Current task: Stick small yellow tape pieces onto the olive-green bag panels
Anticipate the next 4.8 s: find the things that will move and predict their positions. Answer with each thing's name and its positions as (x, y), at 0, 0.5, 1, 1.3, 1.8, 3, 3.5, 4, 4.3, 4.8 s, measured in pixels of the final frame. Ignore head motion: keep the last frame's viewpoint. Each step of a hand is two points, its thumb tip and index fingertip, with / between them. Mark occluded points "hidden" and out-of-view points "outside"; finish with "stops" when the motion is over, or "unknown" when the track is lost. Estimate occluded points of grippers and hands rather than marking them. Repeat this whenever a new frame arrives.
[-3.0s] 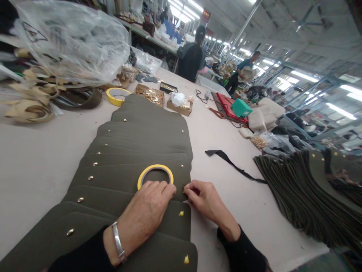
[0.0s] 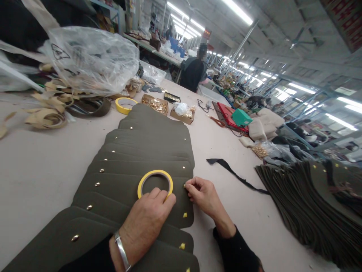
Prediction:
yellow tape roll: (155, 187) (154, 188) (153, 193) (152, 193) (161, 196) (161, 191) (161, 191) (161, 194) (163, 195) (164, 194)
small yellow tape piece: (185, 185) (185, 186) hidden hidden hidden (186, 221) stops
left hand: (165, 205)/(169, 209) (164, 206)/(168, 209) (161, 210)/(166, 215) (168, 208)/(170, 213) (174, 213)/(184, 190) (170, 213)/(173, 215) (171, 212)/(174, 214) (168, 212)/(173, 217) (175, 211)/(187, 193) (176, 211)/(180, 211)
right hand: (187, 185)/(185, 189) (190, 185)/(188, 183) (187, 185)/(184, 189) (192, 211)/(188, 220) (185, 213)/(178, 210) (190, 202)/(186, 206) (193, 204)/(189, 204) (190, 208)/(185, 213) (193, 208)/(186, 204) (186, 211)/(181, 214)

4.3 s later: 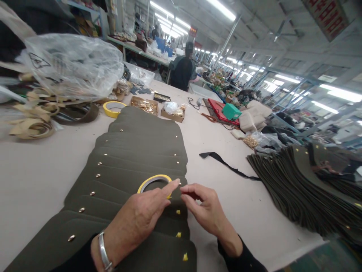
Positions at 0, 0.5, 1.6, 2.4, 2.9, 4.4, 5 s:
yellow tape roll: (155, 189) (156, 188) (154, 186) (152, 186) (155, 186) (149, 185) (148, 186)
small yellow tape piece: hidden hidden (178, 183) (177, 188) hidden (173, 206) hidden
left hand: (167, 202)/(177, 184) (168, 202)/(173, 202) (164, 205)/(167, 207) (160, 200)/(166, 204) (166, 198)/(172, 181) (160, 200)/(164, 203) (161, 200)/(164, 202)
right hand: (185, 198)/(178, 195) (178, 201)/(173, 204) (181, 183)/(179, 184) (181, 189)/(178, 193) (176, 197)/(169, 195) (179, 202)/(178, 206) (176, 206)/(172, 195)

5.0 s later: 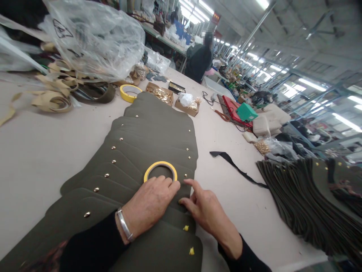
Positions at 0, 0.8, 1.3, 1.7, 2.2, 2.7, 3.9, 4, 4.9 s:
yellow tape roll: (160, 176) (162, 173) (168, 177) (168, 176) (167, 174) (163, 171) (161, 161) (162, 166) (166, 171)
small yellow tape piece: hidden hidden hidden hidden (191, 176) (184, 174) (182, 194) stops
left hand: (172, 193)/(174, 195) (172, 190)/(176, 192) (180, 190)/(188, 172) (178, 191)/(182, 191) (178, 187)/(178, 192) (172, 188)/(174, 191) (175, 176)/(181, 165) (176, 178)/(183, 163) (180, 184)/(180, 189)
right hand: (186, 200)/(182, 189) (185, 201)/(182, 206) (192, 193)/(185, 187) (191, 192)/(185, 195) (191, 174)/(190, 178) (187, 175)/(184, 177) (187, 189)/(183, 194) (189, 183)/(184, 182) (190, 182)/(186, 183)

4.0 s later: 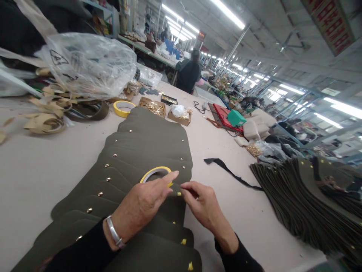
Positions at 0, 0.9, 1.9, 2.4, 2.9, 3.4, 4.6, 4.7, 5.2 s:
yellow tape roll: (156, 179) (160, 184) (159, 175) (159, 175) (159, 175) (163, 178) (161, 172) stops
left hand: (170, 190)/(176, 174) (174, 196)/(175, 201) (170, 189)/(171, 193) (170, 189)/(170, 192) (170, 189)/(170, 192) (175, 188)/(184, 171) (170, 186)/(172, 189) stops
right hand: (184, 194)/(179, 193) (184, 192)/(180, 194) (185, 191)/(182, 194) (189, 192)/(185, 195) (185, 189)/(184, 196) (193, 186)/(188, 182) (185, 169)/(184, 171) (184, 169)/(183, 171) (187, 166)/(187, 160)

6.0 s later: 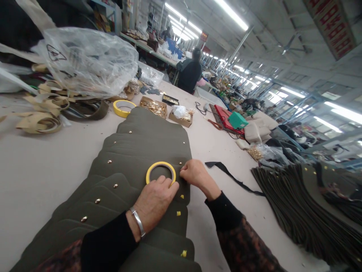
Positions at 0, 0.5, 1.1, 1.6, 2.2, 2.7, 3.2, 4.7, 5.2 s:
yellow tape roll: (161, 175) (161, 176) (165, 178) (169, 165) (159, 161) (157, 159) (163, 166) (153, 178) (155, 172)
small yellow tape piece: hidden hidden hidden (184, 175) (182, 170) (189, 204) (187, 216) hidden hidden
left hand: (170, 190)/(172, 194) (173, 184)/(181, 169) (175, 192)/(179, 192) (183, 179)/(182, 184) (173, 172)/(172, 173) (168, 176)/(173, 168) (171, 182)/(177, 176) (168, 192)/(171, 191) (167, 186)/(173, 184)
right hand: (185, 172)/(183, 179) (191, 178)/(186, 175) (187, 192)/(180, 195) (189, 172)/(186, 174) (185, 166)/(184, 169) (194, 200)/(192, 207) (189, 211)/(189, 220) (182, 197)/(182, 201) (183, 191)/(178, 194)

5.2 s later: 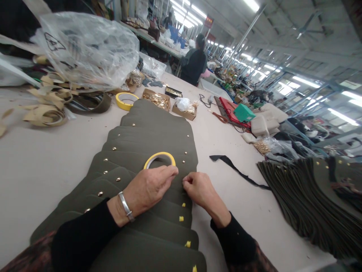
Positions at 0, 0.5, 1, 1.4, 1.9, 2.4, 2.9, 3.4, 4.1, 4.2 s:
yellow tape roll: (159, 164) (168, 172) (168, 171) (169, 164) (161, 165) (160, 165) (161, 164) (160, 167) (158, 162) (159, 159)
small yellow tape piece: hidden hidden (187, 182) (189, 168) (183, 162) (183, 165) stops
left hand: (171, 177)/(177, 176) (178, 184)/(186, 165) (178, 183)/(181, 186) (182, 176)/(183, 179) (171, 179)/(172, 181) (171, 179)/(172, 182) (170, 179)/(172, 182) (168, 180)/(172, 182) (170, 173)/(173, 172) (171, 171)/(173, 167)
right hand: (187, 183)/(183, 186) (191, 186)/(185, 181) (191, 184)/(186, 186) (188, 166)/(188, 169) (185, 162)/(183, 166) (189, 159)/(187, 157) (184, 160)/(183, 166) (192, 176)/(194, 170) (189, 173)/(183, 167) (185, 168)/(178, 162)

